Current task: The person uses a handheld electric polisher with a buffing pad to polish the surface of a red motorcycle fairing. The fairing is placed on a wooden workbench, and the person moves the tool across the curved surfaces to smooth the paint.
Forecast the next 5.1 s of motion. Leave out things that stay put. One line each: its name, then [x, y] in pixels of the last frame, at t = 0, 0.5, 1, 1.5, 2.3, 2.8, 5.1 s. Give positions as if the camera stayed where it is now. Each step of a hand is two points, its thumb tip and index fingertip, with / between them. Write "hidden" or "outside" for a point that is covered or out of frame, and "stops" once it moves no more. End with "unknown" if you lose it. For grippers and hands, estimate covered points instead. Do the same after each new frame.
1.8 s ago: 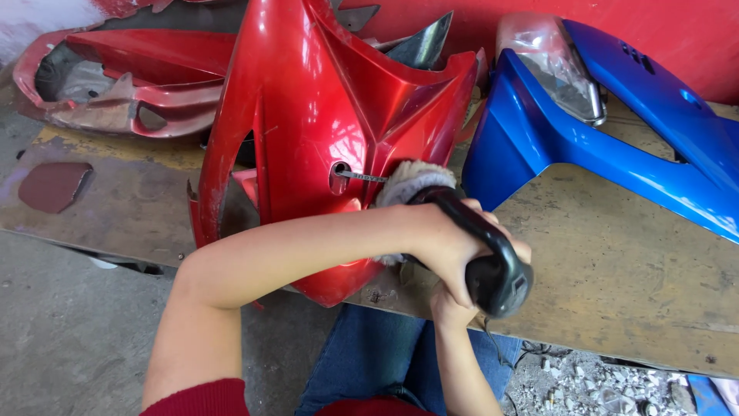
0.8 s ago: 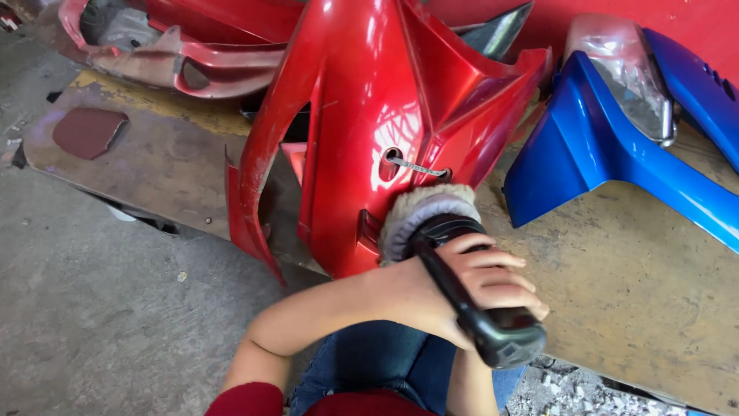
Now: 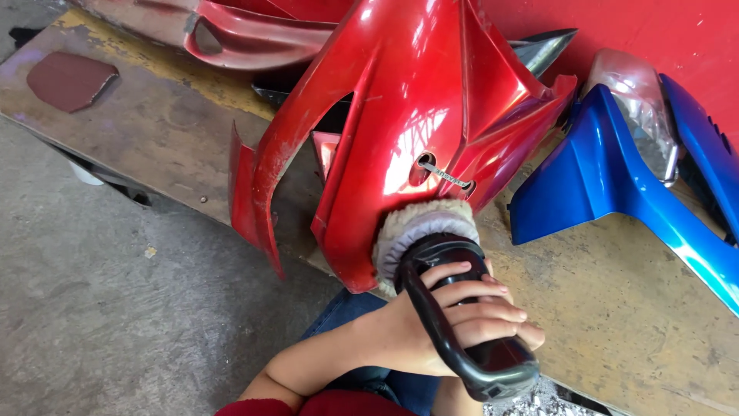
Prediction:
black electric polisher with wool pad: [457, 295] [451, 291] [447, 286] [441, 282] [357, 274] [318, 282] [410, 313]
left hand: [490, 348]/[508, 329] [472, 357]/[501, 332] [447, 366]/[482, 324] [430, 364]/[468, 317] [370, 343]/[364, 302] [336, 304]/[337, 296] [444, 356]/[456, 348]
right hand: [517, 327]/[501, 293] [507, 373]/[514, 341] [494, 297]/[511, 292] [493, 287]/[498, 287] [406, 280]/[431, 274] [321, 320]/[344, 282] unknown

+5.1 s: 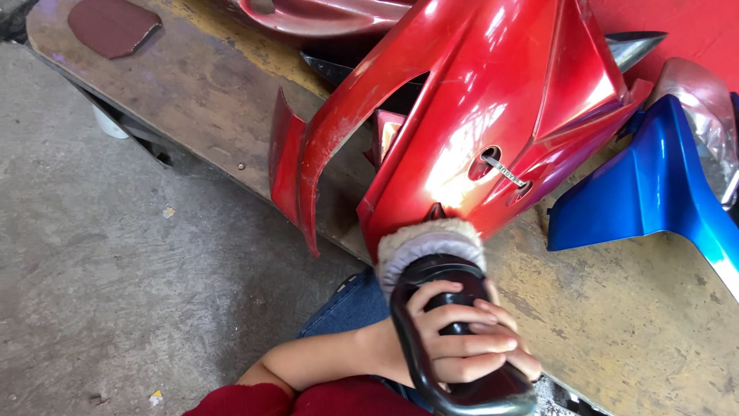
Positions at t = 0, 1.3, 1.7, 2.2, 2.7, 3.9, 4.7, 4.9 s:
black electric polisher with wool pad: [453, 317] [520, 320] [505, 307] [519, 293] [547, 279] [647, 200] [661, 180] [666, 178]
left hand: [485, 365]/[501, 359] [552, 375]/[582, 373] [537, 369]/[565, 354] [550, 365]/[595, 339] [568, 360]/[642, 322] [659, 298]/outside [666, 280]/outside [667, 275]/outside

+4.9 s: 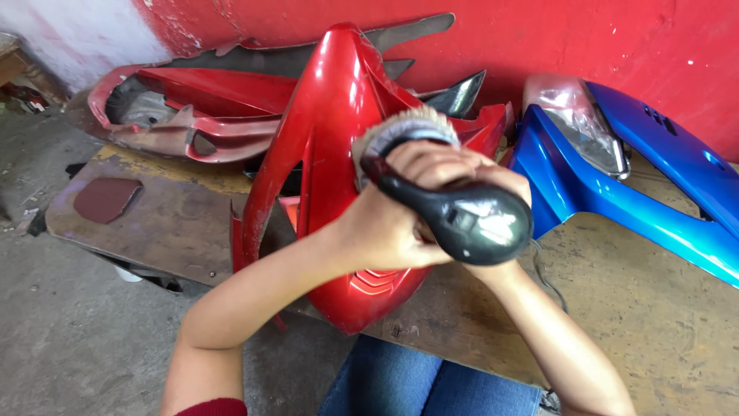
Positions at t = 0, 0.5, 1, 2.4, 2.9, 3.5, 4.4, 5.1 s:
black electric polisher with wool pad: [441, 183] [424, 161] [410, 157] [373, 136] [343, 131] [307, 113] [261, 110] [302, 109]
left hand: [471, 246]/[477, 172] [451, 225]/[447, 139] [431, 219]/[427, 129] [376, 203]/[361, 113] [346, 194]/[327, 89] [313, 168]/[270, 68] [290, 144]/[271, 81] [331, 152]/[308, 77]
right hand: [434, 206]/[481, 178] [422, 183]/[463, 146] [418, 189]/[458, 140] [385, 161]/[407, 123] [358, 152]/[371, 116] [325, 134]/[343, 94] [240, 117]/[252, 62] [283, 129]/[295, 51]

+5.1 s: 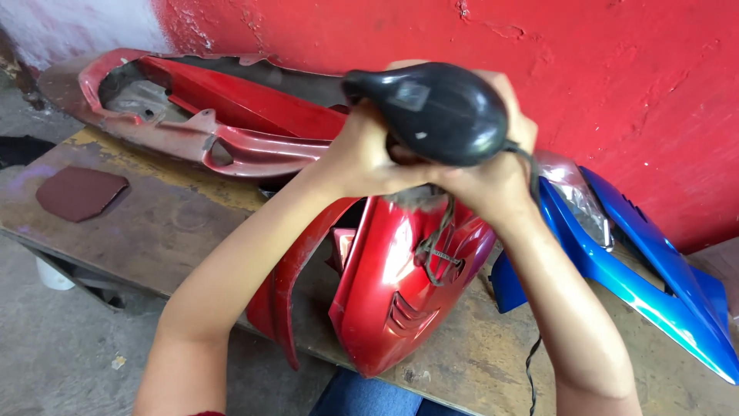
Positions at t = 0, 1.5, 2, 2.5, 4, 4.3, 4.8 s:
black electric polisher with wool pad: [430, 132] [502, 63] [519, 61] [561, 106] [594, 186] [585, 207] [581, 237]
left hand: [444, 178]/[438, 104] [517, 101]/[513, 33] [526, 101]/[530, 21] [557, 151]/[577, 66] [589, 237]/[644, 181] [587, 262]/[641, 202] [586, 292]/[633, 232]
right hand: [401, 147]/[451, 79] [480, 68]/[537, 20] [498, 61]/[553, 26] [542, 111]/[602, 78] [551, 200]/[603, 182] [551, 225]/[599, 206] [549, 242]/[595, 232]

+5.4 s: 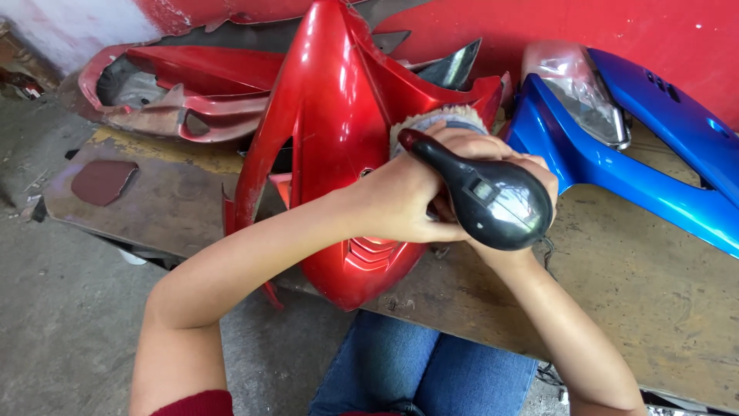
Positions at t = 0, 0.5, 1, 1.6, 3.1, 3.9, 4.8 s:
black electric polisher with wool pad: [469, 176] [433, 172] [402, 172] [377, 191] [306, 200] [257, 218] [280, 280]
left hand: [471, 235]/[496, 157] [431, 235]/[455, 151] [395, 239]/[416, 159] [387, 256]/[396, 182] [317, 258]/[300, 184] [280, 264]/[238, 206] [287, 293]/[271, 289]
right hand: [441, 181]/[481, 154] [415, 184]/[473, 152] [392, 183]/[406, 156] [374, 196]/[421, 185] [299, 205]/[340, 177] [270, 225]/[275, 195] [291, 291]/[284, 284]

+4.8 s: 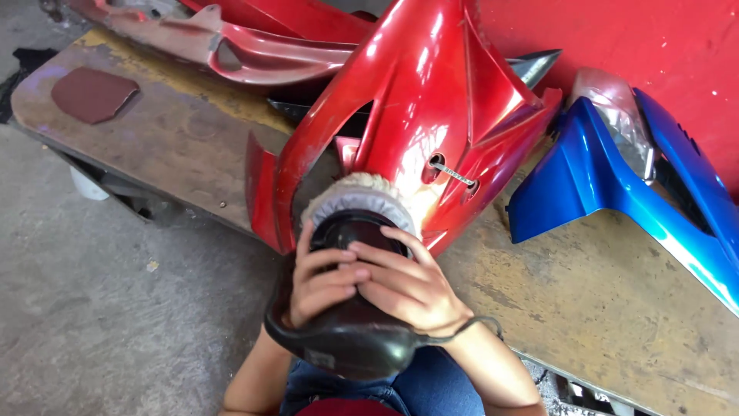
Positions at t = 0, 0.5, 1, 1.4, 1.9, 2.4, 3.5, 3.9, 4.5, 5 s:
black electric polisher with wool pad: [356, 277] [405, 293] [452, 296] [448, 296] [467, 305] [480, 298] [503, 289] [504, 281] [512, 230] [497, 195]
left hand: [354, 290]/[344, 285] [430, 332]/[430, 313] [480, 331]/[489, 320] [491, 340]/[509, 322] [502, 349]/[522, 332] [525, 341]/[545, 323] [529, 349]/[573, 318] [534, 343]/[573, 301] [551, 295]/[582, 237] [540, 256]/[564, 188]
right hand: [369, 293]/[367, 285] [419, 319]/[424, 306] [490, 287]/[464, 279] [466, 304]/[456, 296] [493, 315]/[486, 308] [501, 298]/[503, 289] [519, 303]/[526, 301] [509, 270]/[515, 261] [512, 266]/[512, 244] [514, 235]/[513, 212]

